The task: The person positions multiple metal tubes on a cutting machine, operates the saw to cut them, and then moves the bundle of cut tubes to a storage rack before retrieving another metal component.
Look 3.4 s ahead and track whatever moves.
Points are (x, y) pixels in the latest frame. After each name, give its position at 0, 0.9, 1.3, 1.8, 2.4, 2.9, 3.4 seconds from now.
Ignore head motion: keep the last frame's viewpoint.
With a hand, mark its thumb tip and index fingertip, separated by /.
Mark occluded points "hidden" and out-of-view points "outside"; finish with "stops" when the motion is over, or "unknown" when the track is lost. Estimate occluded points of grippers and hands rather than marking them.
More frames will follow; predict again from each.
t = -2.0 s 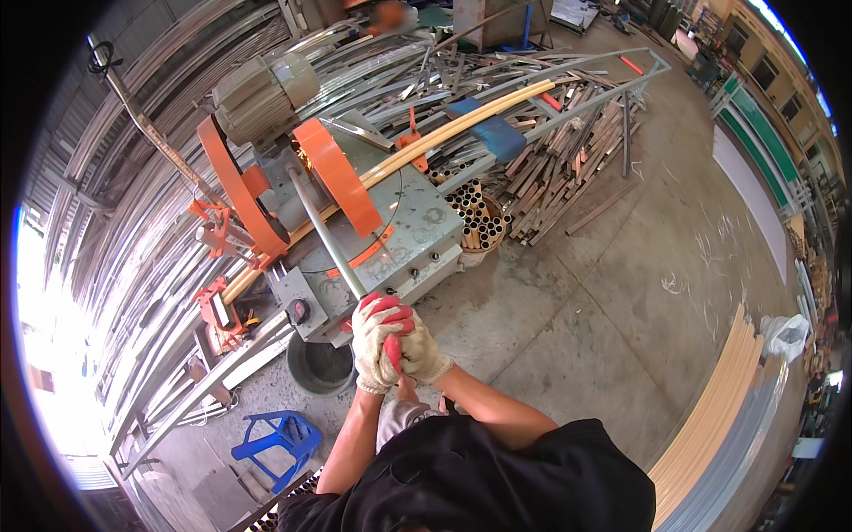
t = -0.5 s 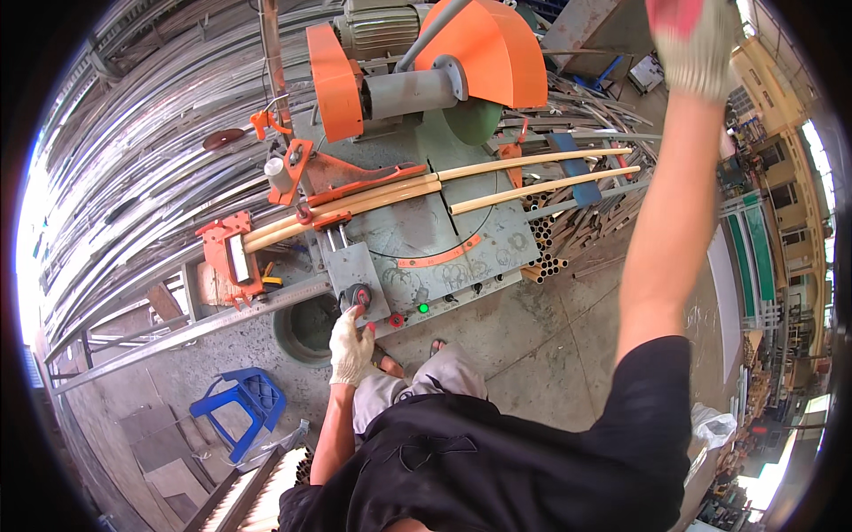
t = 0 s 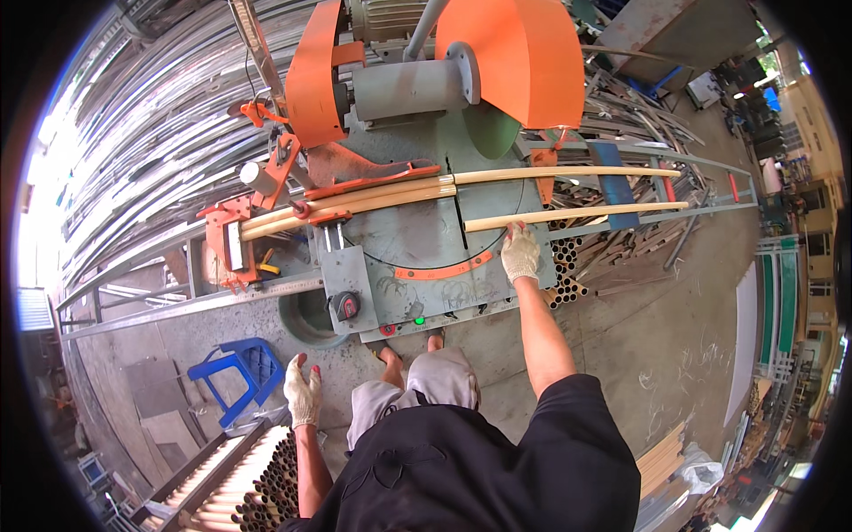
pair of beige metal tubes: (349, 205) (352, 200) (362, 207) (275, 373) (295, 360) (270, 522) outside
left hand: (314, 369)/(301, 356) (278, 258)/(272, 235) (285, 238)/(288, 229) (277, 470)/(269, 466) (291, 373)/(286, 370) outside outside
right hand: (508, 237)/(515, 224) (450, 318)/(458, 326) (488, 357)/(495, 364) (503, 336)/(507, 338) (533, 329)/(535, 329) (453, 338)/(458, 340) (415, 341)/(425, 345)

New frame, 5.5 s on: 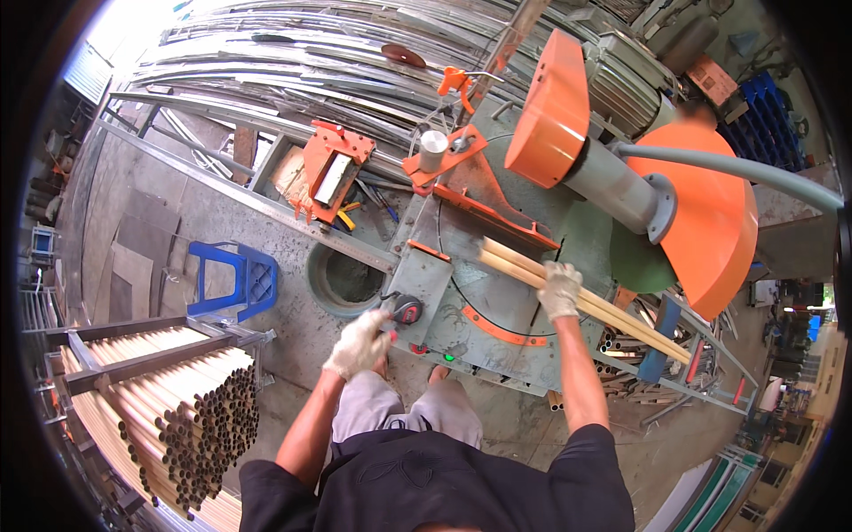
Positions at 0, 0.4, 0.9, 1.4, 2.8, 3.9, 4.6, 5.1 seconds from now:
pair of beige metal tubes: (586, 301) (491, 243) (468, 230) (453, 221) (697, 491) (655, 392) (493, 250) (499, 241)
left hand: (392, 337)/(389, 318) (413, 217)/(411, 219) (397, 187)/(392, 190) (373, 179)/(377, 182) (612, 435)/(649, 410) (602, 367)/(610, 355) (446, 222)/(450, 215) (410, 208)/(422, 196)
right hand: (544, 287)/(547, 268) (511, 257)/(518, 229) (499, 261)/(508, 236) (478, 251)/(490, 224) unknown

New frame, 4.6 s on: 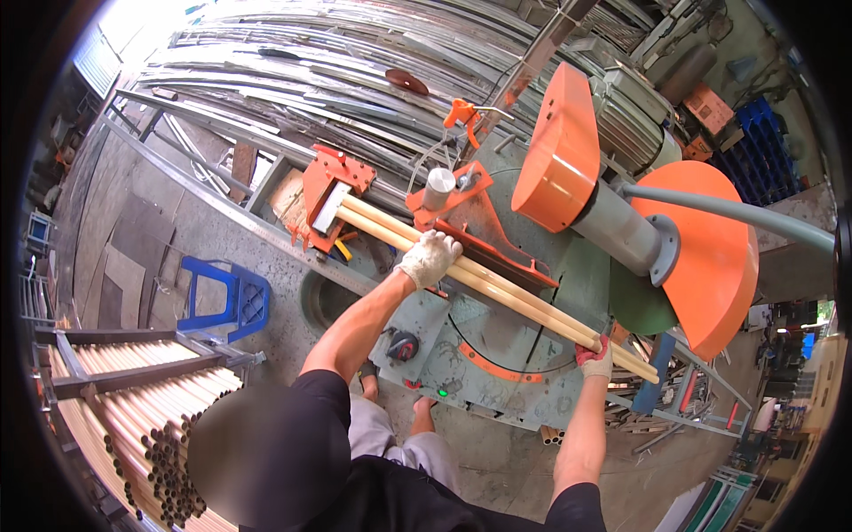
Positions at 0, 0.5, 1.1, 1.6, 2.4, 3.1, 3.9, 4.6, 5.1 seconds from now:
orange and grey chop saw head with lever: (639, 226) (639, 226) (639, 226) (639, 226) (639, 226) (584, 271) (558, 251) (553, 257) (547, 255)
pair of beige metal tubes: (493, 285) (499, 277) (484, 275) (485, 272) (503, 271) (523, 282) stops
left hand: (448, 255)/(452, 248) (412, 239)/(424, 227) (402, 225)/(404, 218) (395, 222)/(403, 213) (384, 238)/(397, 213) (412, 448)/(425, 430) outside outside outside
right hand: (604, 331)/(595, 332) (604, 326)/(600, 327) (527, 369)/(521, 376) (464, 414)/(468, 417) unknown

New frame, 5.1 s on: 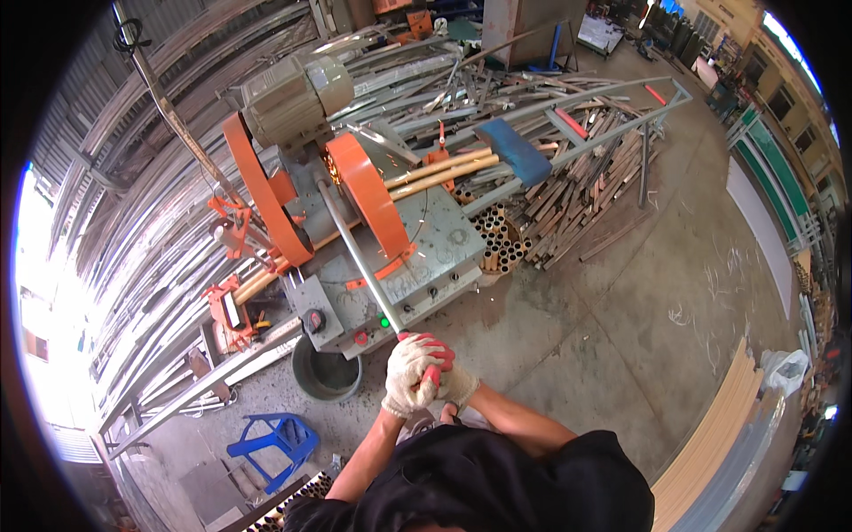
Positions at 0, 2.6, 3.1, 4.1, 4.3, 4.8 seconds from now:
orange and grey chop saw head with lever: (333, 197) (303, 117) (304, 134) (296, 133) stops
pair of beige metal tubes: (306, 250) (306, 250) (306, 250) (306, 250) (302, 260) (294, 265)
short beige tube offcuts: (443, 170) (511, 224) hidden hidden hidden hidden
left hand: (439, 371)/(443, 363) (199, 35)/(193, 37) (230, 185)/(226, 177) (273, 315)/(266, 304) (265, 289)/(263, 275) (258, 330)/(255, 322)
right hand: (415, 385)/(405, 374) (502, 235)/(511, 244) (483, 260)/(486, 263) (435, 315)/(447, 319) (436, 328)/(446, 331) (472, 367)/(479, 372)

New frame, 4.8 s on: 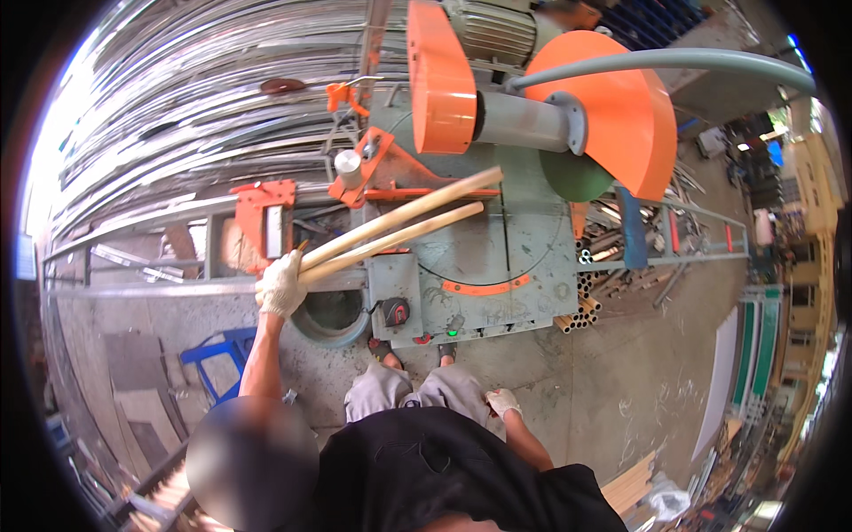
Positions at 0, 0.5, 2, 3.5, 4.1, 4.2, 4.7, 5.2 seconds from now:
pair of beige metal tubes: (393, 229) (284, 411) outside hidden hidden hidden hidden hidden
left hand: (299, 277)/(299, 266) (277, 499)/(266, 495) outside (317, 469)/(308, 459) (367, 449)/(368, 450) (352, 433)/(352, 432) (309, 410)/(313, 410) (298, 443)/(302, 443)
right hand: (487, 393)/(488, 398) (492, 345)/(490, 348) (527, 307)/(534, 305) (470, 363)/(477, 370) (456, 352)/(461, 355) (445, 352)/(451, 354) (349, 300)/(356, 301) (343, 251)/(349, 242)

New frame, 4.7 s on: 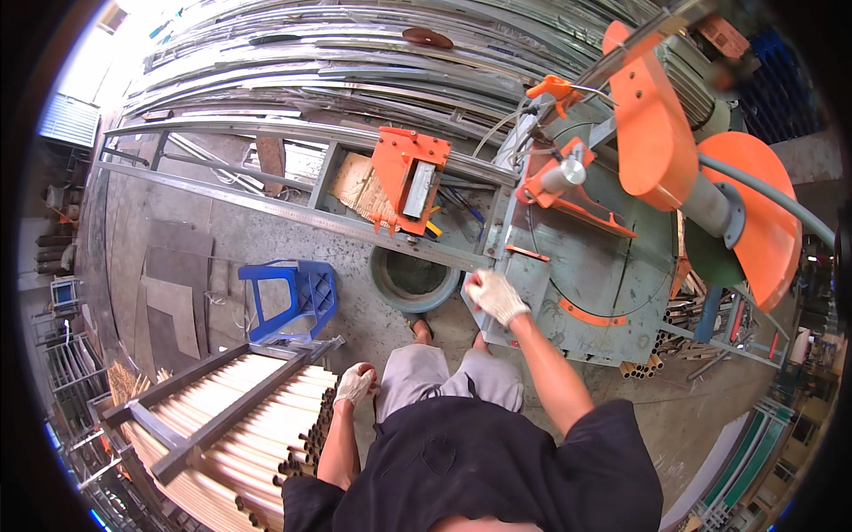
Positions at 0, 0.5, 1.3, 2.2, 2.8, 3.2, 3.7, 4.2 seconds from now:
small dark-handled brush: hidden (467, 206) (572, 293) (620, 251) (635, 237) (623, 216) (634, 205) (641, 174)
left hand: (372, 372)/(375, 371) (344, 398)/(346, 398) (369, 350)/(372, 351) (409, 364)/(410, 362) (413, 373)/(414, 371) (413, 381)/(413, 377) (416, 389)/(416, 387) (411, 397)/(409, 393)
right hand: (470, 284)/(473, 286) (465, 229)/(473, 222) (562, 320)/(575, 305) (626, 256)/(618, 254) (635, 254)/(638, 245) (634, 230)/(636, 221) (637, 218)/(639, 212) (645, 176)/(645, 178)

